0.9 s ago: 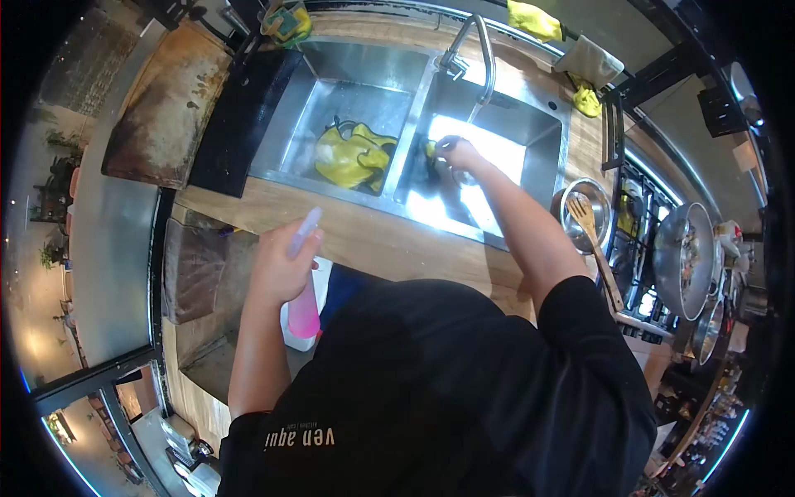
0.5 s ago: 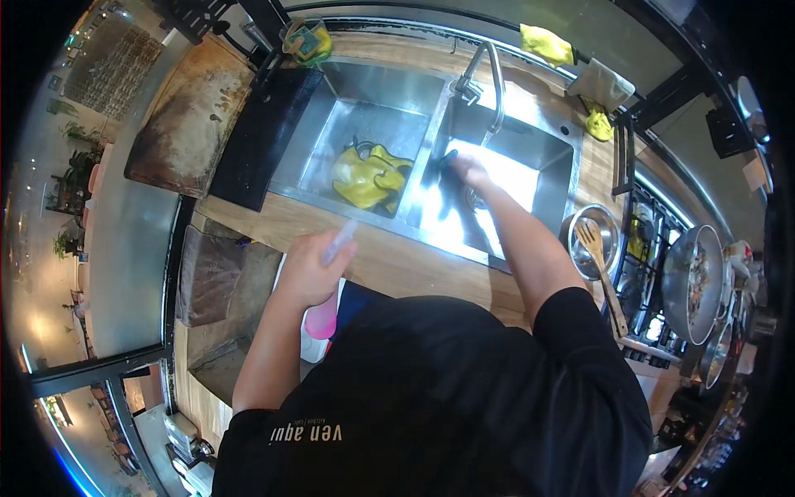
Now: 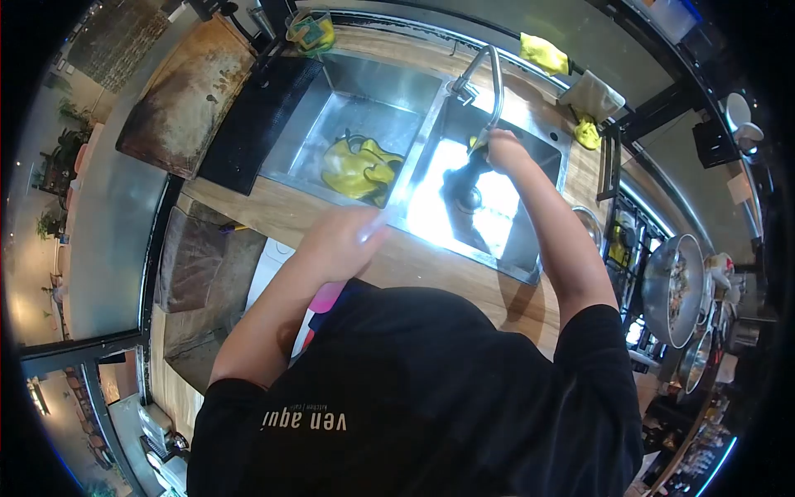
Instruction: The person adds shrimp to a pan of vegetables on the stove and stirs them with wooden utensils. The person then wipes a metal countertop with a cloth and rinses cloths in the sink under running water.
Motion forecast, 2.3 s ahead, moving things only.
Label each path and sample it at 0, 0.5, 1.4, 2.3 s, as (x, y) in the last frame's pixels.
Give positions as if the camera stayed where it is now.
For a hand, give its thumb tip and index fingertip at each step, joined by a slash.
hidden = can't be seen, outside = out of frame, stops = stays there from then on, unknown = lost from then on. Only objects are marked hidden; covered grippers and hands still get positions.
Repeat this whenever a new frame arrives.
black cloth: (465, 178) (449, 168) (448, 182) (461, 161)
left hand: (385, 230)/(373, 230) (402, 222)/(392, 222) (395, 225)/(384, 225) (386, 229)/(374, 229)
right hand: (484, 152)/(481, 144) (460, 129)/(468, 125) (462, 137)/(463, 147) (458, 132)/(479, 122)

